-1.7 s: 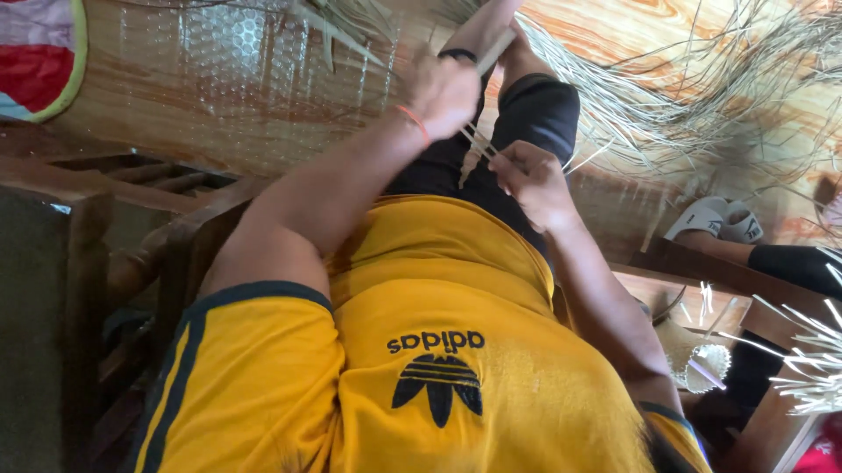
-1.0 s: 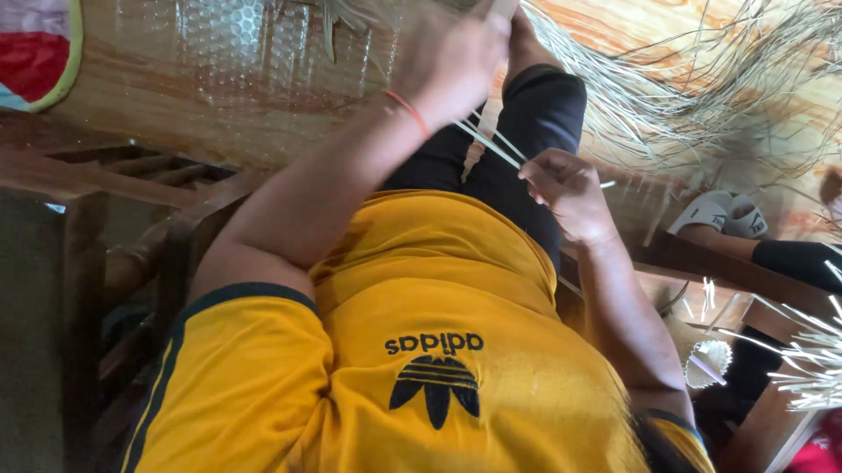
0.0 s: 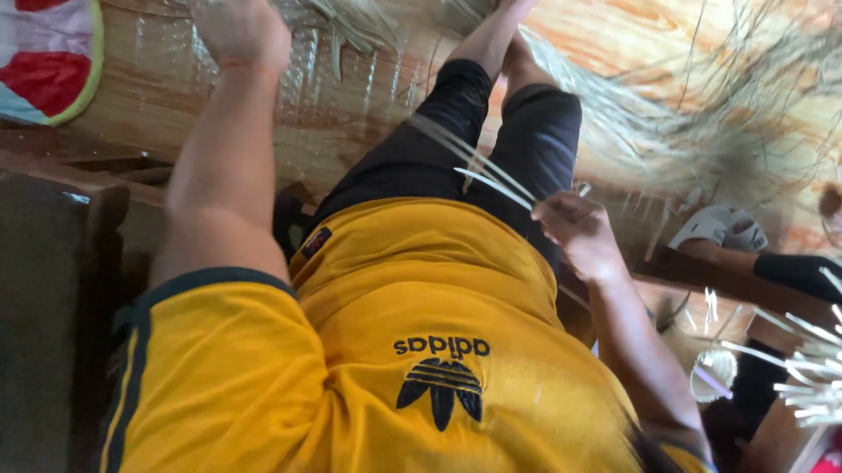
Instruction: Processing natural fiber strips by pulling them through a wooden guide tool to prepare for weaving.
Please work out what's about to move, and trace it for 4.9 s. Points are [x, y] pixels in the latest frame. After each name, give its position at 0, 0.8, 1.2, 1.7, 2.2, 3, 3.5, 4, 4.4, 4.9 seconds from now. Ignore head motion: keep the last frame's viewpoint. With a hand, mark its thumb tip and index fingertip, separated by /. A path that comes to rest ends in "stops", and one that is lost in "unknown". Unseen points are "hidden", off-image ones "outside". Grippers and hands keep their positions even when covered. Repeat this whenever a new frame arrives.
flat wooden stick tool: [486, 106] [483, 117] [243, 17] [520, 124] [269, 9] outside [409, 12] [505, 118] [522, 149] [289, 27]
small bunch of fiber strips: [489, 176] [474, 176] [474, 155] [504, 162] [498, 105] [467, 77] [478, 119] [494, 171] [472, 160] [445, 153]
left hand: [286, 4]/[278, 30] [470, 122]/[463, 129] [263, 32]/[251, 42] [518, 132]/[499, 147] [277, 40]/[278, 41] outside [437, 32]/[446, 51] [525, 121]/[482, 148] [529, 154]/[499, 165] [294, 35]/[276, 56]
right hand: [534, 207]/[530, 213] [491, 194]/[488, 192] [526, 190]/[524, 194] [503, 182]/[501, 178] [559, 163]/[556, 168] [530, 174]/[520, 169] [515, 173]/[508, 175] [508, 192]/[501, 193] [494, 192]/[495, 201] [568, 215]/[559, 212]

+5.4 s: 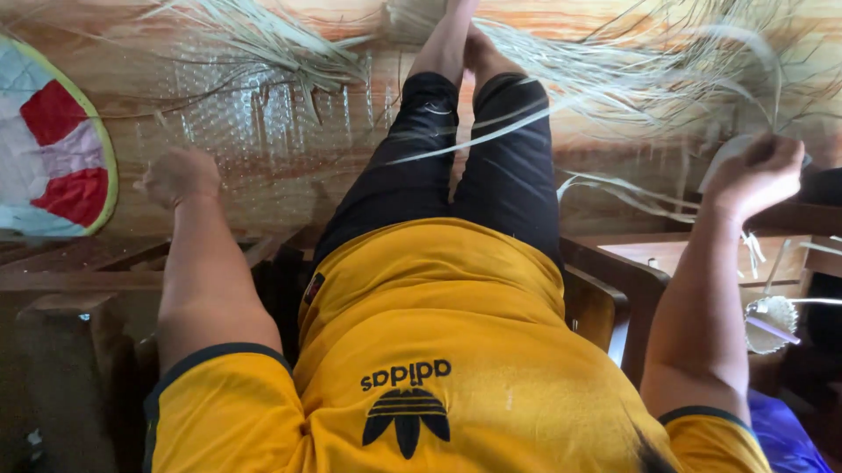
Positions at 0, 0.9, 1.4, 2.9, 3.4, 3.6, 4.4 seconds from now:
flat wooden stick tool: [340, 119] [475, 156] [306, 107] [480, 139] [379, 110] [315, 78] [225, 30]
small bunch of fiber strips: [645, 72] [485, 175] [419, 164] [485, 143] [463, 145] [439, 133] [411, 126]
left hand: [201, 144]/[193, 161] [482, 155]/[474, 161] [303, 116]/[295, 123] [487, 146]/[474, 156] [379, 98]/[386, 104] [310, 73]/[317, 70] [236, 38]/[227, 13]
right hand: [749, 146]/[739, 140] [472, 185]/[479, 186] [519, 191]/[504, 171] [490, 155]/[495, 172] [527, 182]/[521, 180] [531, 187]/[528, 184] [529, 170]/[523, 160]

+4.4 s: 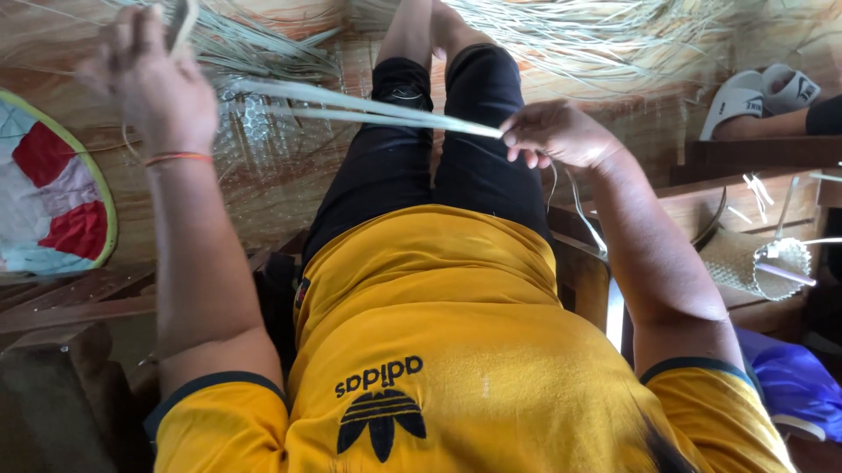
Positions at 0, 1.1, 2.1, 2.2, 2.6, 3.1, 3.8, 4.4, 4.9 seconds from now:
flat wooden stick tool: [176, 37] [478, 104] [490, 109] [487, 112] [419, 71] [417, 73] [415, 76] [460, 123] [485, 127]
small bunch of fiber strips: [382, 112] [472, 148] [386, 127] [386, 134] [434, 143] [381, 140] [455, 141] [457, 166] [397, 148]
left hand: [189, 44]/[175, 19] [493, 103]/[471, 136] [497, 113]/[475, 140] [489, 115]/[474, 135] [413, 88]/[407, 91] [244, 71]/[246, 72] [412, 90]/[409, 101] [464, 126]/[460, 145] [481, 137]/[475, 146]
right hand: [510, 142]/[503, 132] [479, 146]/[472, 144] [481, 157]/[490, 175] [479, 160]/[491, 171] [464, 165]/[462, 175] [515, 168]/[510, 169] [512, 161]/[509, 172] [487, 177]/[469, 161] [465, 181]/[480, 187]

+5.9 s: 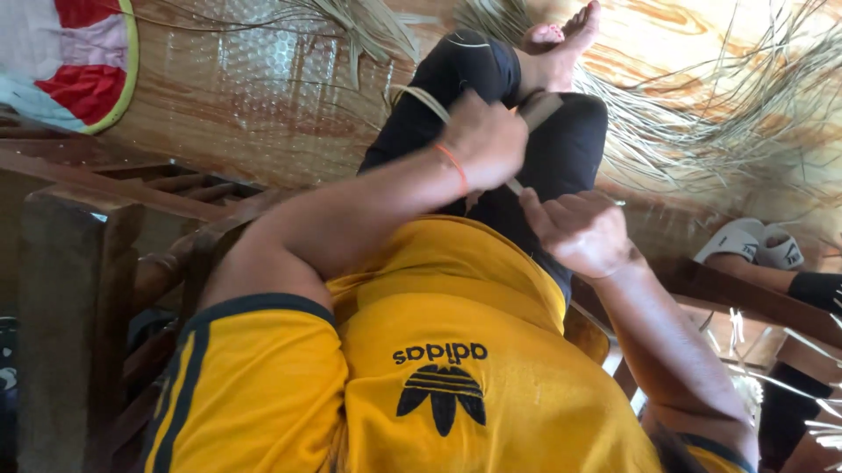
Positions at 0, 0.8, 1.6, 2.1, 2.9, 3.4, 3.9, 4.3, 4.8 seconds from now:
flat wooden stick tool: [518, 131] [542, 122] outside outside [493, 138] [486, 138] [495, 155] [488, 154] [498, 159]
small bunch of fiber strips: [510, 184] [531, 173] [503, 81] [482, 89] [517, 89] [511, 83] [498, 72] [484, 103] [483, 107]
left hand: [509, 139]/[496, 143] [549, 126]/[530, 140] outside outside [523, 162]/[501, 178] [538, 148]/[520, 163] [541, 166]/[524, 179] [530, 167]/[525, 177] [539, 179]/[530, 192]
right hand: [540, 201]/[527, 189] [545, 178]/[541, 174] [606, 219]/[589, 209] [580, 205]/[582, 190] [536, 179]/[536, 180] [533, 174]/[533, 174] [543, 189]/[534, 180] [544, 188]/[531, 183] [532, 195]/[517, 200]

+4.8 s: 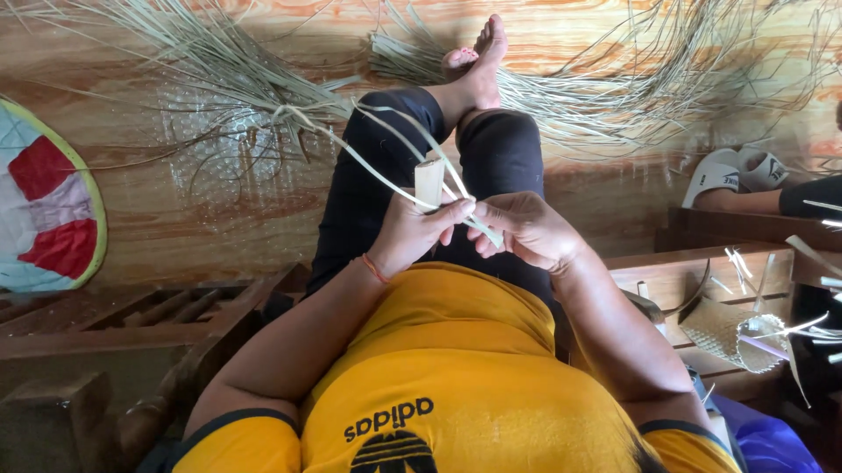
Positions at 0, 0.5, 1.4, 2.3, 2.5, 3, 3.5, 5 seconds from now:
flat wooden stick tool: [429, 194] [443, 205] [399, 173] [254, 185] [217, 206] [468, 188] [486, 199] [392, 114]
small bunch of fiber strips: [401, 151] [403, 152] [402, 155] [401, 139] [418, 148] [392, 174] [399, 174] [452, 182]
left hand: [472, 201]/[469, 213] [472, 220]/[471, 215] [434, 161]/[429, 180] [268, 152]/[270, 186] [214, 163]/[219, 193] [478, 189]/[458, 202] [486, 203]/[469, 216] [392, 111]/[387, 130]
right hand: [479, 211]/[469, 219] [476, 236]/[469, 233] [470, 221]/[467, 233] [484, 206]/[479, 210] [478, 199]/[473, 208] [463, 226]/[461, 236] [467, 248]/[471, 258] [594, 228]/[603, 202]

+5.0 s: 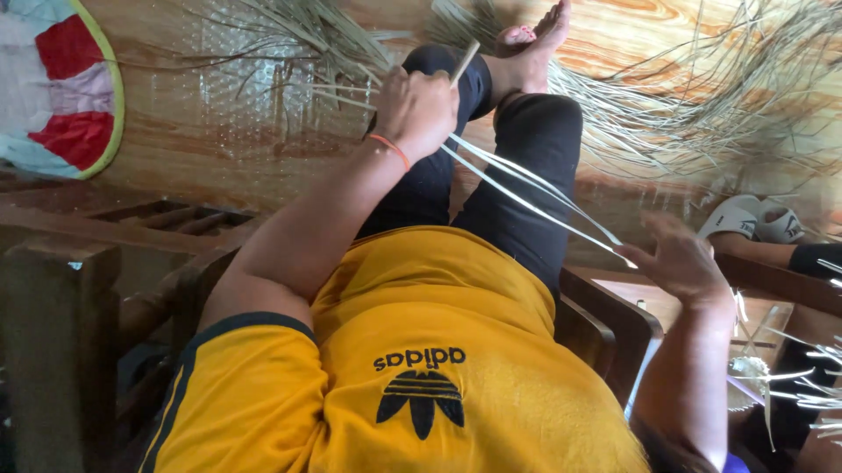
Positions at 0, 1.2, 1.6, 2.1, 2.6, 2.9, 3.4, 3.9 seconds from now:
flat wooden stick tool: [450, 84] [371, 46] [460, 89] [502, 137] [378, 52] [410, 53] [534, 169] [443, 122]
small bunch of fiber strips: [489, 168] [464, 151] [508, 165] [482, 167] [454, 149] [462, 139] [441, 155] [496, 180]
left hand: [451, 81]/[439, 100] [373, 58]/[363, 70] [460, 100]/[447, 113] [506, 145]/[492, 150] [376, 64]/[366, 76] [419, 55]/[405, 73] [539, 175]/[516, 191] [457, 117]/[441, 130]
right hand: [617, 246]/[631, 223] [608, 224]/[594, 227] [647, 209]/[665, 181] [493, 184]/[489, 191] [567, 214]/[561, 220] [541, 197]/[533, 198] [521, 209]/[518, 223] [582, 222]/[574, 234]

